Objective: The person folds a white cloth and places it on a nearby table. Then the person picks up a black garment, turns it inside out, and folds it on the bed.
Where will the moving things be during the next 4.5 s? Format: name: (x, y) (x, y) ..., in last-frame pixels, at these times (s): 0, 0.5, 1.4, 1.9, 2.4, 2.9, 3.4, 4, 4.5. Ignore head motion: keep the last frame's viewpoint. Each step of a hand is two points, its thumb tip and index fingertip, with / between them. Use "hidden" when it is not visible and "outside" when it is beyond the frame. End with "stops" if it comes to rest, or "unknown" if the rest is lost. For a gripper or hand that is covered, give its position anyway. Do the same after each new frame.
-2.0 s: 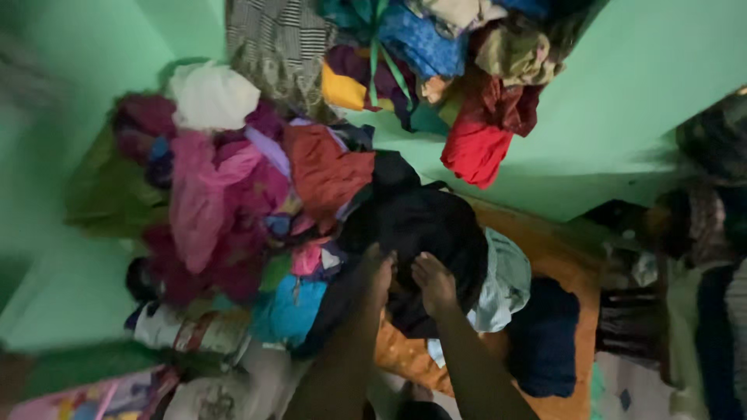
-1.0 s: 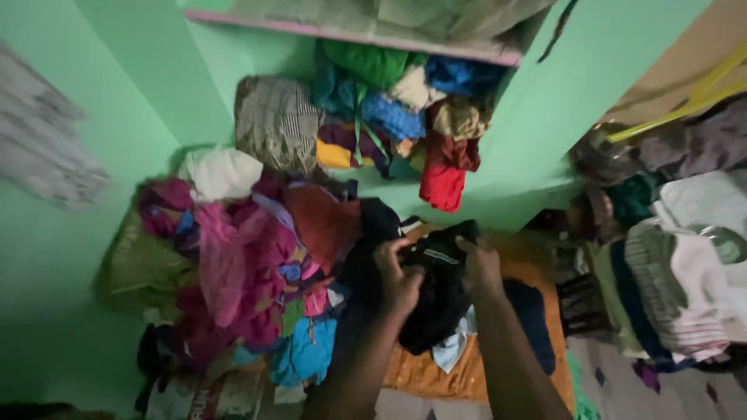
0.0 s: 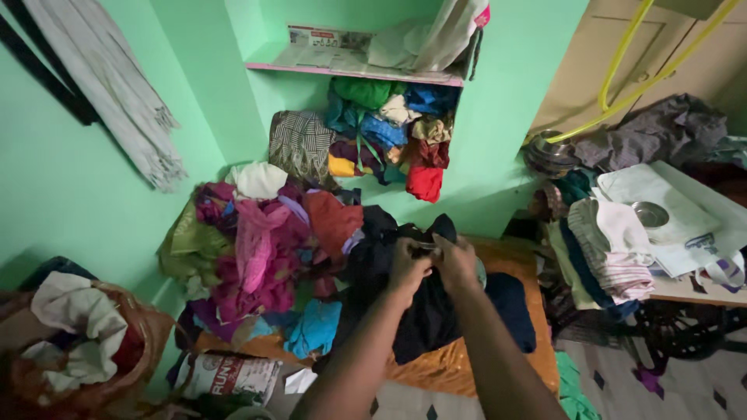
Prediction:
black trousers: (423, 297) (393, 262) (412, 243) (407, 219) (420, 236) (398, 229) (392, 241) (416, 243) (418, 247)
left hand: (440, 250)/(431, 250) (394, 206)/(389, 194) (409, 207)/(396, 187) (395, 182)/(386, 181) (408, 187)/(405, 169) (384, 188)/(387, 198) (388, 195)/(388, 197) (403, 196)/(410, 180) (409, 201)/(419, 186)
right hand: (435, 232)/(437, 236) (416, 184)/(427, 166) (421, 187)/(409, 171) (431, 234)/(433, 206) (443, 184)/(441, 179) (412, 199)/(416, 186) (414, 211)/(408, 196) (429, 195)/(421, 190) (429, 201)/(426, 194)

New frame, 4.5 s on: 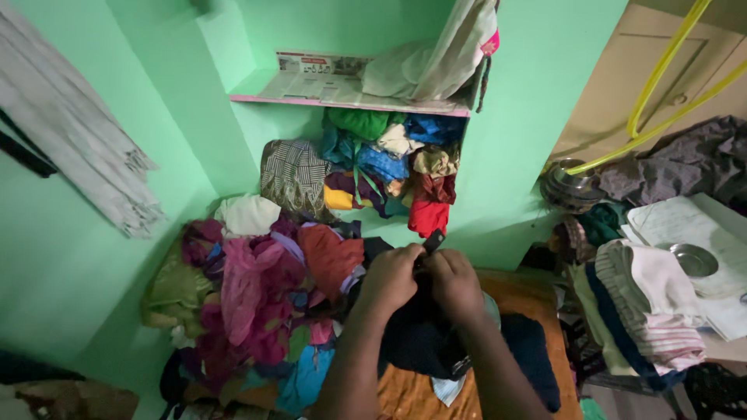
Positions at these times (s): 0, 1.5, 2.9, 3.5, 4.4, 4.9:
black trousers: (420, 327) (429, 321) (434, 320) (430, 301) (407, 273) (438, 193)
left hand: (410, 267)/(421, 250) (428, 249)/(428, 249) (419, 266)/(423, 252) (412, 249)/(410, 236) (341, 221)/(344, 211) (339, 149)/(329, 128)
right hand: (433, 269)/(430, 262) (449, 257)/(447, 251) (467, 254)/(465, 243) (478, 293)/(483, 285) (524, 231)/(528, 217) (572, 156)/(584, 148)

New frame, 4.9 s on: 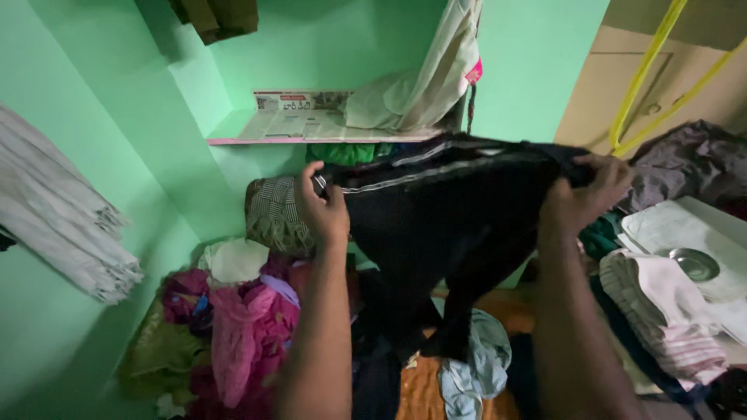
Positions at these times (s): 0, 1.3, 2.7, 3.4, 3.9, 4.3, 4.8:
black trousers: (438, 228) (423, 279) (455, 304) (465, 318) (436, 347) (432, 361) (461, 362)
left hand: (331, 189)/(320, 169) (359, 230)/(350, 241) (421, 305)/(417, 280) (441, 279)/(423, 256) (427, 304)/(412, 294) (444, 334)/(429, 299) (425, 322)/(443, 275)
right hand: (567, 180)/(579, 172) (498, 223)/(512, 224) (489, 281)/(482, 260) (518, 243)/(534, 227) (470, 283)/(497, 274) (434, 317)/(432, 283) (490, 312)/(482, 290)

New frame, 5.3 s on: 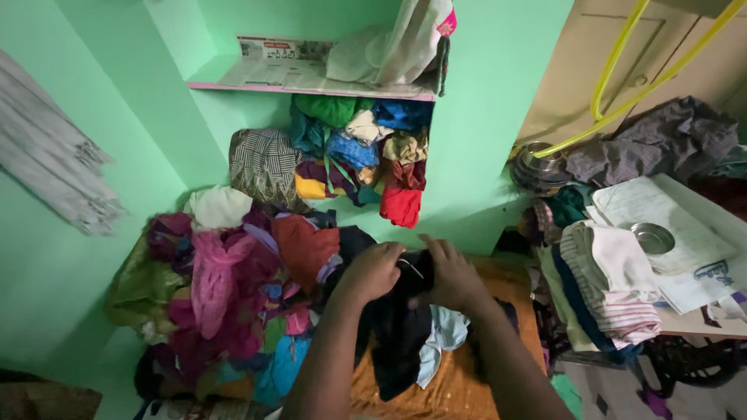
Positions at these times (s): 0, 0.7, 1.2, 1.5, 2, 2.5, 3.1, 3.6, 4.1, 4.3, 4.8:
black trousers: (400, 321) (389, 288) (418, 238) (408, 337) (407, 350) (414, 267) (418, 293) (404, 331) (419, 289) (428, 232) (407, 328)
left hand: (394, 266)/(401, 250) (367, 222)/(372, 214) (380, 229)/(384, 204) (382, 368)/(388, 352) (384, 399)/(381, 381) (380, 233)/(370, 214) (384, 190)/(354, 167) (386, 246)/(365, 229) (401, 186)/(381, 170) (412, 163)/(386, 145) (383, 351)/(373, 333)
right hand: (420, 301)/(428, 234) (434, 225)/(433, 224) (472, 231)/(468, 206) (460, 375)/(454, 359) (446, 409)/(449, 392) (489, 238)/(490, 211) (487, 202)/(513, 181) (452, 266)/(479, 251) (494, 196)/(499, 171) (536, 150)/(541, 138) (481, 368)/(483, 358)

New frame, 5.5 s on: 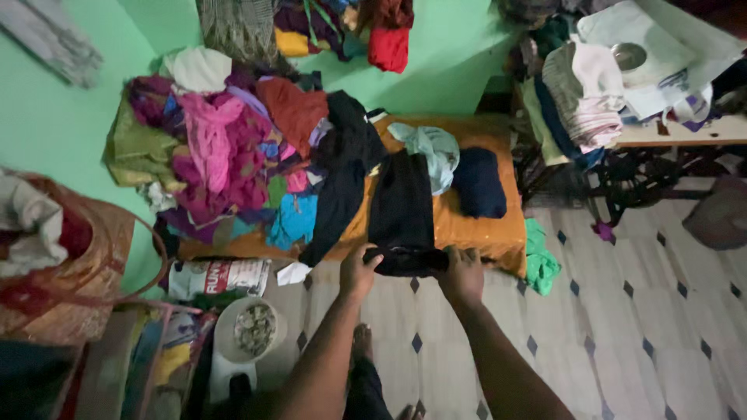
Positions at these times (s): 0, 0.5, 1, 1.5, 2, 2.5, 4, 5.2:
black trousers: (403, 216) (409, 176) (391, 155) (392, 160) (375, 52) (361, 69) (357, 154) (344, 132)
left hand: (384, 255)/(376, 245) (390, 199)/(392, 182) (405, 190)/(408, 177) (361, 141)/(369, 157) (306, 109)/(324, 102) (300, 96)/(279, 70) (264, 178)/(260, 186) (289, 135)/(284, 133)
right hand: (434, 271)/(445, 253) (431, 172)/(457, 153) (396, 153)/(401, 155) (404, 146)/(404, 144) (384, 9)/(383, 31) (439, 46)/(438, 44) (313, 161)/(312, 159) (285, 128)/(291, 140)

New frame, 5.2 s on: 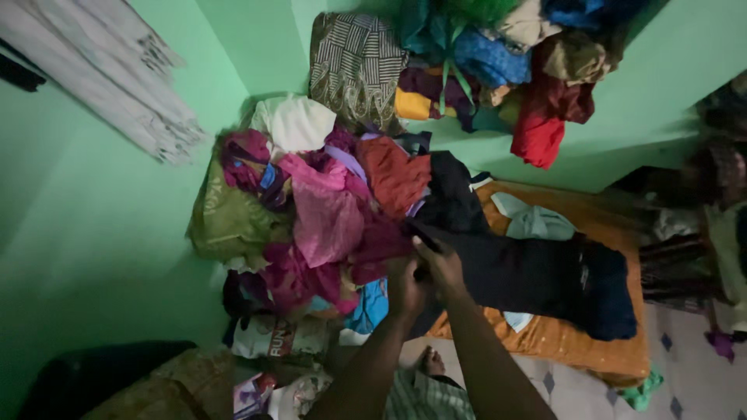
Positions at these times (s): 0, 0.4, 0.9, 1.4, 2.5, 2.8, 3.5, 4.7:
black trousers: (502, 274) (515, 279) (516, 284) (517, 281) (513, 285) (510, 283) (511, 289) (503, 282)
left hand: (432, 267)/(425, 263) (432, 276)/(414, 276) (425, 245)/(416, 240) (420, 222)/(417, 214) (429, 254)/(431, 220) (427, 257)/(423, 212) (430, 279)/(424, 212) (425, 249)/(429, 244)
right hand: (418, 241)/(418, 251) (432, 242)/(442, 251) (446, 226)/(457, 235) (444, 240)/(453, 251) (443, 234)/(442, 234) (435, 243)/(440, 237) (430, 266)/(436, 214) (440, 238)/(431, 242)

